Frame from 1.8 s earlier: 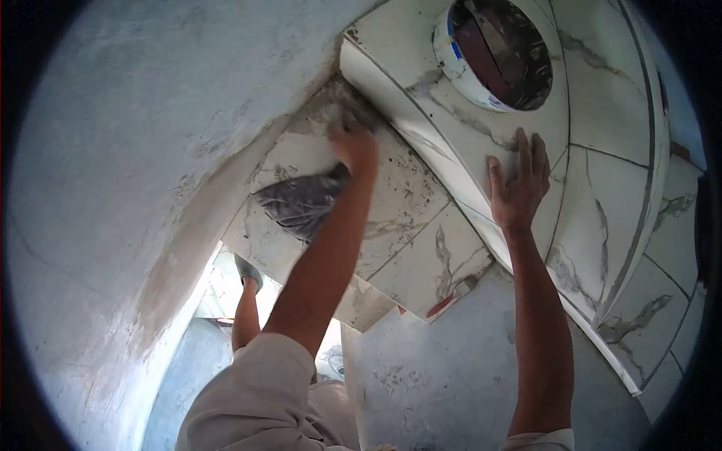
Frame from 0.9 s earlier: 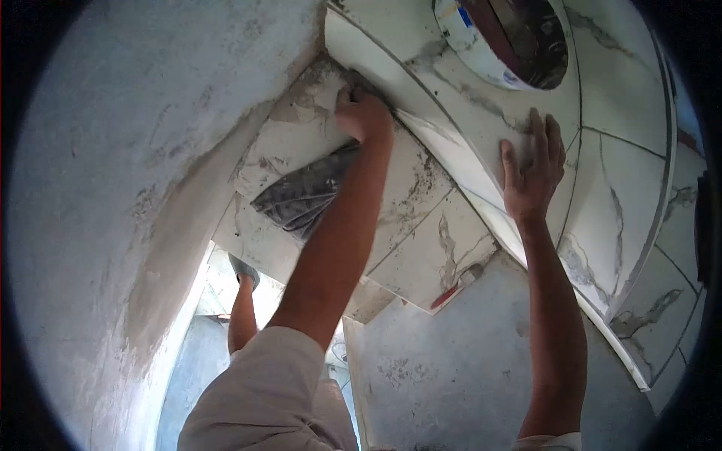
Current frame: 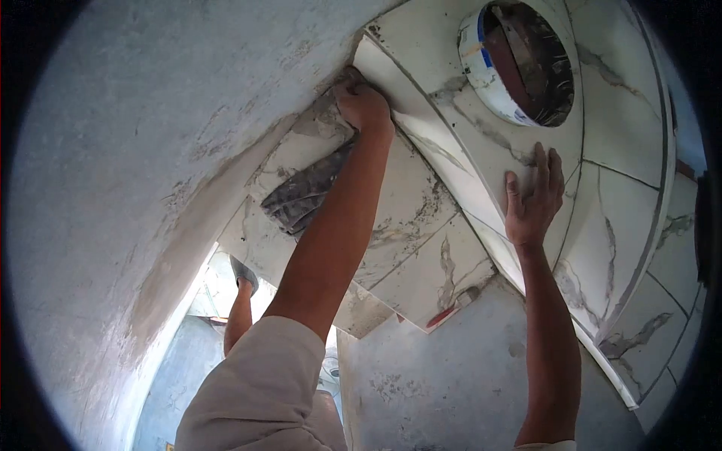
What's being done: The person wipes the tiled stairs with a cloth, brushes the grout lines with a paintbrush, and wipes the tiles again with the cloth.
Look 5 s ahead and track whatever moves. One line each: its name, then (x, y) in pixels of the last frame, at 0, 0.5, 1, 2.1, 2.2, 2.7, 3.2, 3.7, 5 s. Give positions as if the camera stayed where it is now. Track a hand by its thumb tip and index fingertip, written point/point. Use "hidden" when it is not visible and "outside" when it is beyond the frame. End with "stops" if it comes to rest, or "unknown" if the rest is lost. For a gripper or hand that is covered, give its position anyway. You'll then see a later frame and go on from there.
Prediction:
dark grey cloth: (310, 189) (311, 186) (306, 193) (308, 183) (315, 188) (294, 181) (292, 200) (339, 215) (340, 218)
left hand: (360, 79)/(352, 72) (358, 81)/(353, 72) (345, 104)/(340, 95) (380, 98)/(366, 83) (398, 122)/(385, 105) (373, 106)/(368, 92) (375, 110)/(364, 94) (424, 166)/(418, 156) (431, 188)/(427, 179)

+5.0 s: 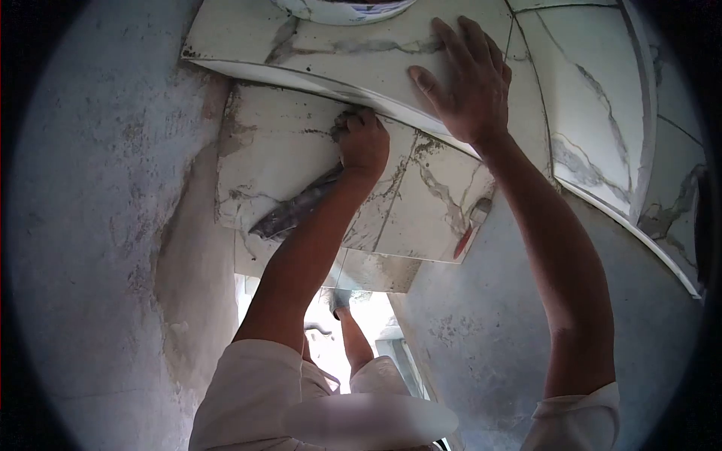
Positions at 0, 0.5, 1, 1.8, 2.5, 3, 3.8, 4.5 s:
dark grey cloth: (302, 203) (330, 186) (294, 206) (294, 213) (343, 216) (352, 214) (367, 256) (385, 235)
left hand: (373, 127)/(365, 120) (395, 136)/(394, 127) (266, 97)/(257, 90) (271, 108)/(259, 95) (431, 151)/(428, 145) (414, 144)/(411, 136) (397, 200)/(406, 189) (413, 158)/(419, 149)

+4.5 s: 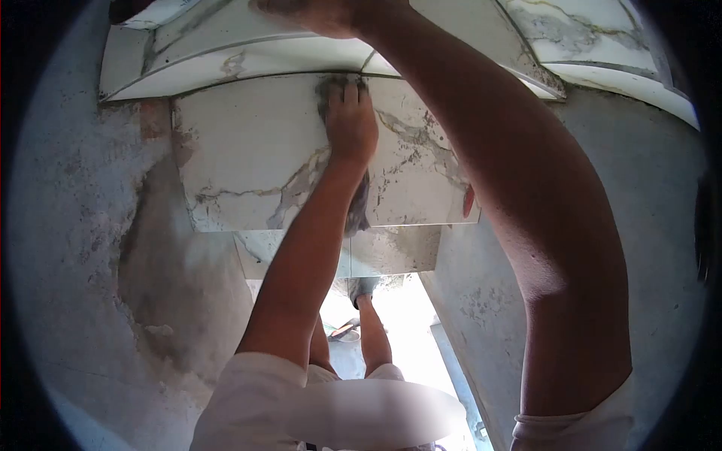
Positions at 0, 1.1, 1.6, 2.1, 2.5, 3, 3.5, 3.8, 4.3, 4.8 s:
dark grey cloth: (359, 203) (342, 138) (349, 186) (356, 235) (307, 257) (296, 248) stops
red-handled paintbrush: (468, 200) (468, 200) (468, 200) (475, 183) (478, 173) (359, 124) outside (490, 140) (562, 52) (546, 23)
left hand: (360, 105)/(364, 93) (359, 161)/(363, 143) unknown

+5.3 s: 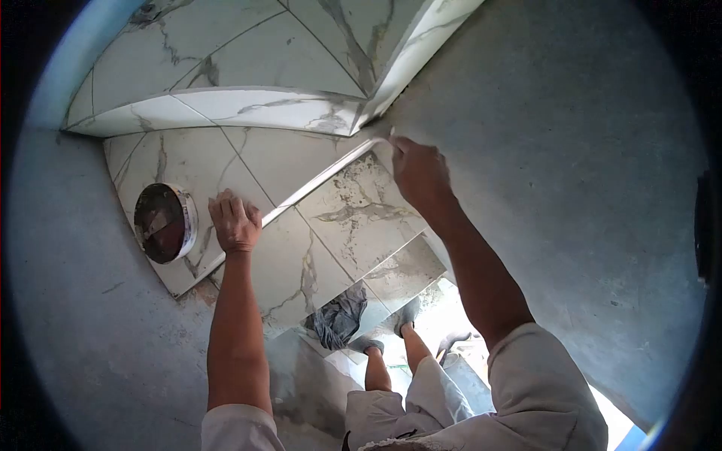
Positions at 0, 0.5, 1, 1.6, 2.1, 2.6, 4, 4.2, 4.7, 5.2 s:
red-handled paintbrush: (386, 138) (390, 133) (390, 167) (341, 200) (379, 177) (378, 174) (369, 177) (377, 179) (365, 179) (377, 160)
right hand: (400, 155)/(400, 150) (401, 151)/(405, 148) (402, 180)/(404, 180) (358, 202)/(353, 193) (384, 180)/(383, 175) (381, 182)/(381, 175) (371, 187)/(372, 177) (382, 194)/(383, 188) (379, 192)/(378, 187) (387, 181)/(385, 178)

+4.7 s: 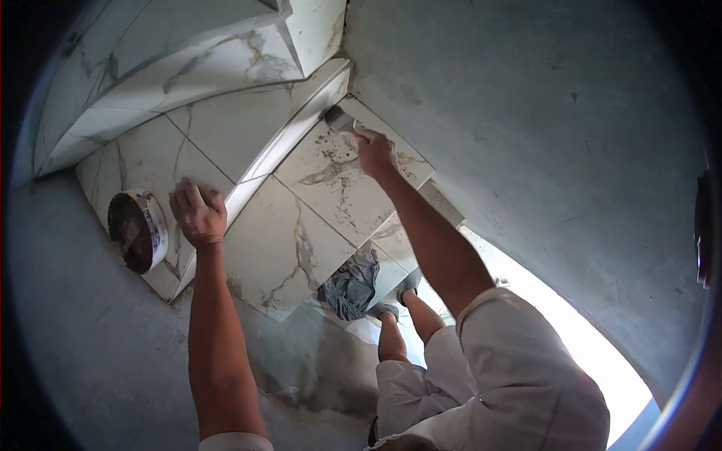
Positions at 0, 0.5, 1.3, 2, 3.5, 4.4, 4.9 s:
red-handled paintbrush: (351, 127) (354, 105) (374, 148) (378, 176) (415, 253) (293, 172) (344, 118)
right hand: (364, 140)/(363, 134) (372, 124)/(369, 121) (387, 164)/(376, 147) (394, 189)/(382, 179) (418, 259)/(404, 241) (316, 171)/(303, 163) (347, 126)/(344, 119)

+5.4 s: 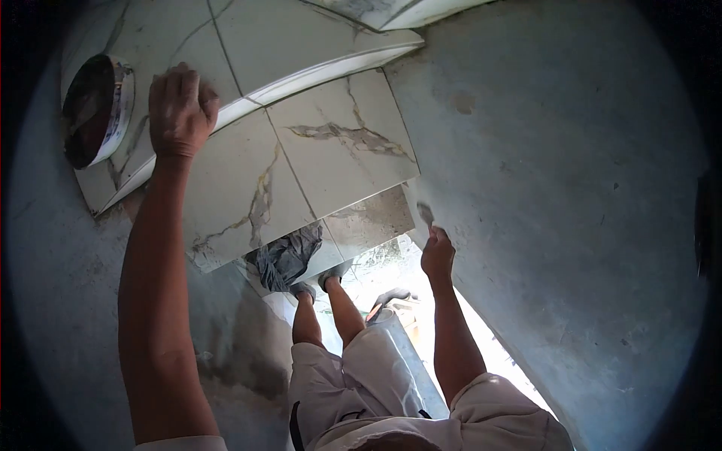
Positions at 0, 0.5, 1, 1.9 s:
red-handled paintbrush: (429, 222) (417, 204) (404, 209) (278, 127)
left hand: (203, 83)/(193, 65) (203, 83)/(194, 68) (203, 83)/(191, 61) (201, 91)/(190, 82)
right hand: (428, 220)/(428, 209) (419, 219)/(416, 198) (408, 221)/(403, 200) (278, 155)/(279, 143)

